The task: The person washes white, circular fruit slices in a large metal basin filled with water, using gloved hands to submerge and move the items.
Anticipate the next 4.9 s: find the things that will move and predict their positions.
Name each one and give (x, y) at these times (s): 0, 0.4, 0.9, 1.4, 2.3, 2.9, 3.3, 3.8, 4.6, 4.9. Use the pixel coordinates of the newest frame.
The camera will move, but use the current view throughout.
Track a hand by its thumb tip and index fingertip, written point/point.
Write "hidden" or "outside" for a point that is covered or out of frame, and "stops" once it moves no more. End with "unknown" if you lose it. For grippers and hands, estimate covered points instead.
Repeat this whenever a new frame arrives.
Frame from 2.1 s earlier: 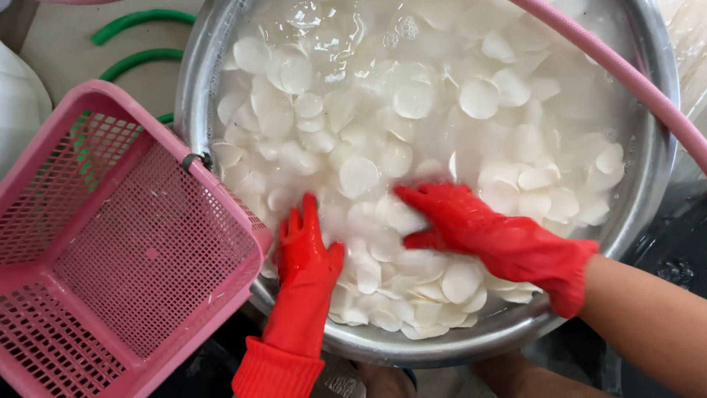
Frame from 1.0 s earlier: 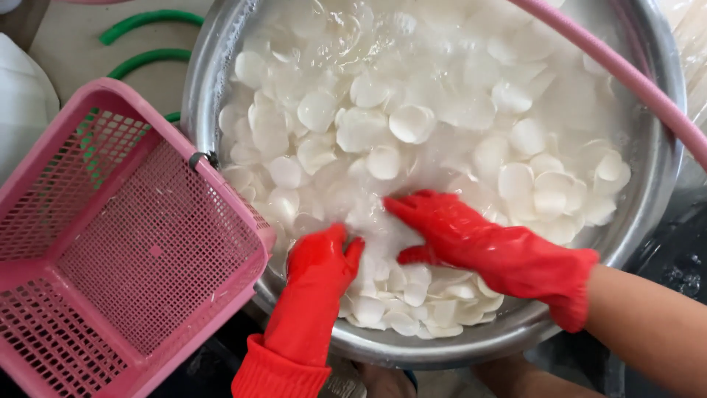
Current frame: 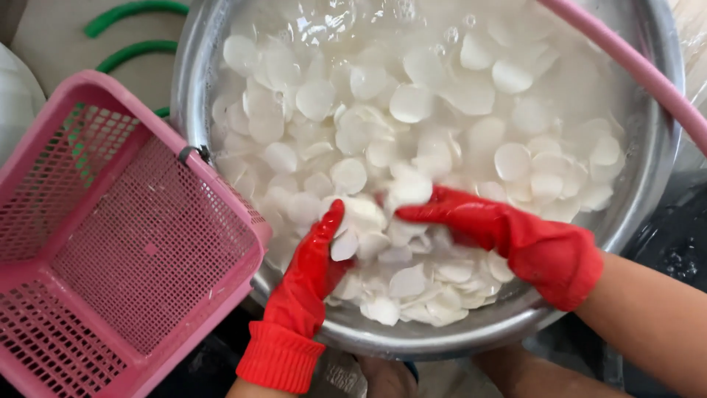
white round fruit slices: (403, 188) (408, 182) (404, 142) (405, 181) (403, 165) (410, 153) (413, 172) (410, 176) (413, 179) (416, 167)
left hand: (374, 204)/(362, 207) (355, 202)/(354, 188) (366, 228)/(342, 192) (355, 219)/(341, 192) (404, 211)/(387, 177) (426, 203)/(398, 172) (442, 246)/(435, 196) (426, 253)/(422, 230) (426, 222)/(409, 204) (394, 207)/(384, 179)
right hand: (390, 220)/(382, 197) (453, 130)/(448, 104) (410, 217)/(366, 179) (461, 177)/(458, 139) (451, 157)/(448, 143) (495, 139)/(498, 122) (456, 225)/(459, 206) (446, 241)/(440, 225) (426, 207)/(430, 192) (441, 185)/(448, 179)

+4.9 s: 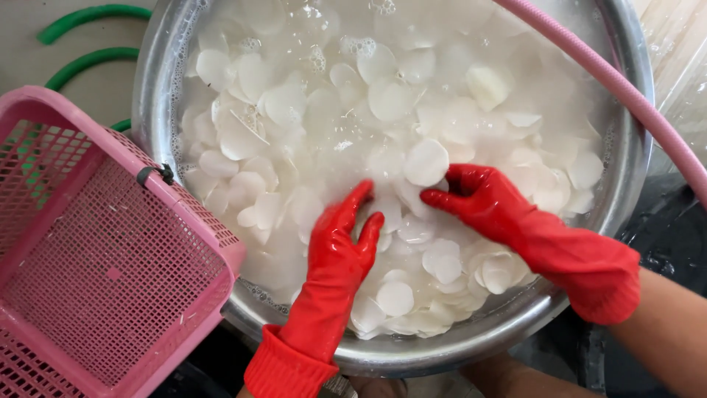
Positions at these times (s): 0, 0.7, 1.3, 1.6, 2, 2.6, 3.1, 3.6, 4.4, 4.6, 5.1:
white round fruit slices: (398, 171) (383, 170) (382, 117) (367, 157) (392, 107) (383, 139) (391, 150) (382, 155) (384, 151) (384, 155) (390, 154)
left hand: (376, 213)/(365, 185) (344, 214)/(331, 183) (341, 215)/(319, 186) (310, 226)/(245, 219) (277, 242)/(298, 226) (328, 220)/(304, 223) (279, 205)/(284, 217) (291, 212)/(291, 215) (333, 211)/(316, 199) (320, 206)/(337, 203) (306, 224)/(292, 215)
right hand: (424, 189)/(430, 182) (265, 109)/(232, 49) (390, 187)/(368, 176) (218, 123)/(200, 101) (315, 192)/(300, 182) (396, 148)/(384, 115) (370, 144)/(378, 107) (340, 147)/(342, 127) (386, 147)/(388, 117) (386, 185)/(379, 137) (363, 266)/(347, 229)

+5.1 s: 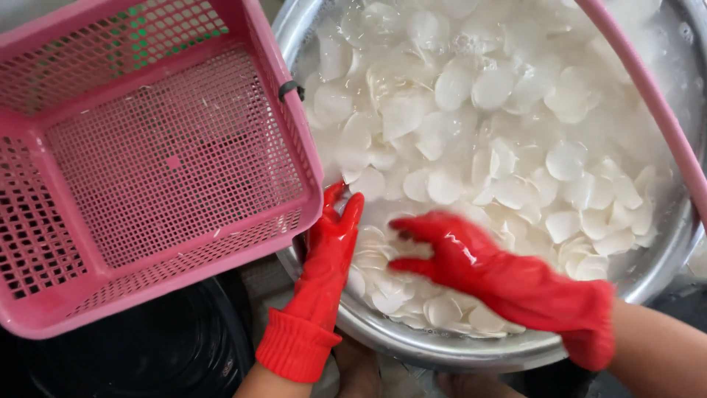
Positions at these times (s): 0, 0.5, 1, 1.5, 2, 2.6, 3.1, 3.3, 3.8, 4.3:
white round fruit slices: (470, 171) (447, 173) (469, 183) (445, 179) (437, 168) (462, 132) (462, 173) (460, 171) stops
left hand: (363, 198)/(347, 185) (404, 249)/(380, 211) (376, 247)/(362, 235) (368, 190)/(342, 182) (383, 205)/(355, 194) (400, 236)/(370, 206) (383, 217)/(376, 198) (377, 212)/(377, 203) (380, 205)/(375, 206) (369, 199)/(339, 168)
right hand: (398, 258)/(398, 219) (462, 181)/(465, 151) (390, 306)/(391, 263) (437, 172)/(459, 155) (445, 176)/(460, 134) (413, 185)/(404, 162) (496, 142)/(490, 126) (488, 144)/(499, 119) (474, 126)/(485, 115) (483, 129)/(499, 86)

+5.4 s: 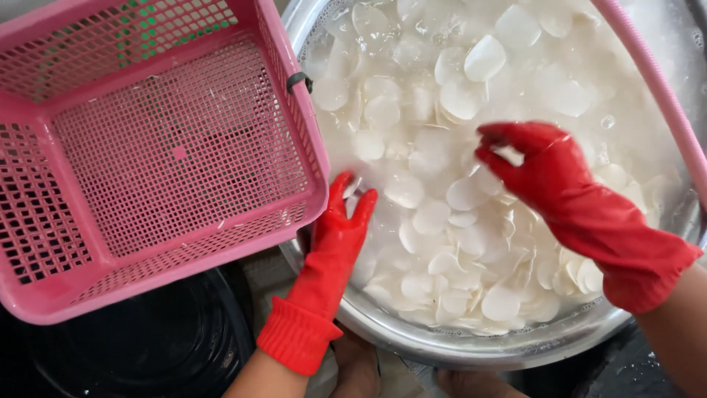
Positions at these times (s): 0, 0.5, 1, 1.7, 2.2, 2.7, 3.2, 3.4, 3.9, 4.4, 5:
white round fruit slices: (458, 171) (459, 165) (448, 163) (459, 170) (469, 170) (460, 164) (464, 169) (466, 169) (473, 167) (460, 152) (453, 178)
left hand: (373, 195)/(356, 176) (402, 205)/(383, 184) (405, 231)/(371, 209) (383, 208)/(362, 196) (406, 226)/(369, 221) (380, 189)/(365, 178) (402, 241)/(385, 206) (385, 209)/(367, 176) (401, 212)/(370, 204) (397, 220)/(373, 196) (392, 223)/(362, 204)
right hand: (480, 154)/(480, 132) (424, 225)/(423, 203) (446, 170)/(452, 128) (474, 168)/(470, 137) (472, 287)/(410, 224) (447, 144)/(451, 144) (501, 142)/(502, 125) (521, 129)/(526, 103) (417, 245)/(425, 227) (438, 182)/(432, 182) (428, 103)/(431, 68)

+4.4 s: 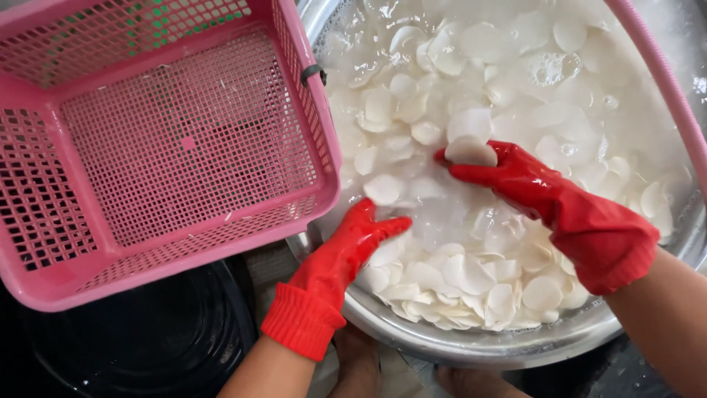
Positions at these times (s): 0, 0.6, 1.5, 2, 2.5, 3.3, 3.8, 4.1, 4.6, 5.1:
white round fruit slices: (470, 149) (460, 176) (493, 127) (468, 162) (477, 163) (478, 171) (470, 193) (449, 206) (472, 179) (470, 174)
left hand: (404, 216)/(379, 192) (397, 219)/(367, 200) (397, 226)/(373, 212) (396, 214)/(379, 220) (386, 194)/(374, 178) (397, 230)/(373, 206) (410, 214)/(383, 213) (374, 182)/(374, 186) (391, 272)/(390, 239) (398, 202)/(395, 190)
right hand: (447, 179)/(440, 179) (439, 99)/(443, 63) (385, 140)/(377, 120) (503, 92)/(511, 68) (530, 132)/(544, 102) (472, 266)/(462, 227) (495, 265)/(479, 248) (469, 226)/(446, 204) (499, 186)/(500, 168) (494, 167)/(495, 147)

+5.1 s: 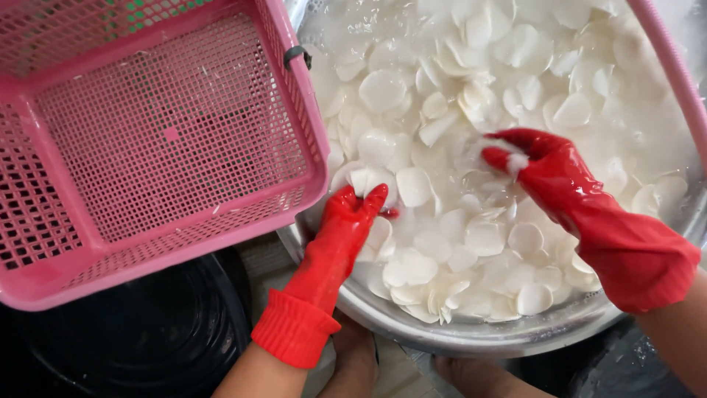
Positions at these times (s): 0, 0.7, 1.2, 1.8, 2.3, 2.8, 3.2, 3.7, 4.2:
white round fruit slices: (464, 166) (459, 165) (462, 170) (450, 167) (465, 172) (452, 161) (454, 164) (430, 173) (448, 161)
left hand: (392, 196)/(388, 183) (381, 199)/(382, 174) (378, 252)/(381, 214) (383, 195)/(363, 178) (407, 244)/(375, 222) (403, 193)/(401, 181) (389, 185)/(358, 166) (381, 188)/(352, 167) (383, 188)/(365, 165)
right hand: (488, 158)/(490, 137) (484, 158)/(484, 134) (439, 282)/(429, 259) (481, 215)/(468, 172) (449, 299)/(447, 292) (464, 164)/(468, 143) (487, 181)/(482, 152) (433, 152)/(423, 115) (468, 156)/(452, 131)

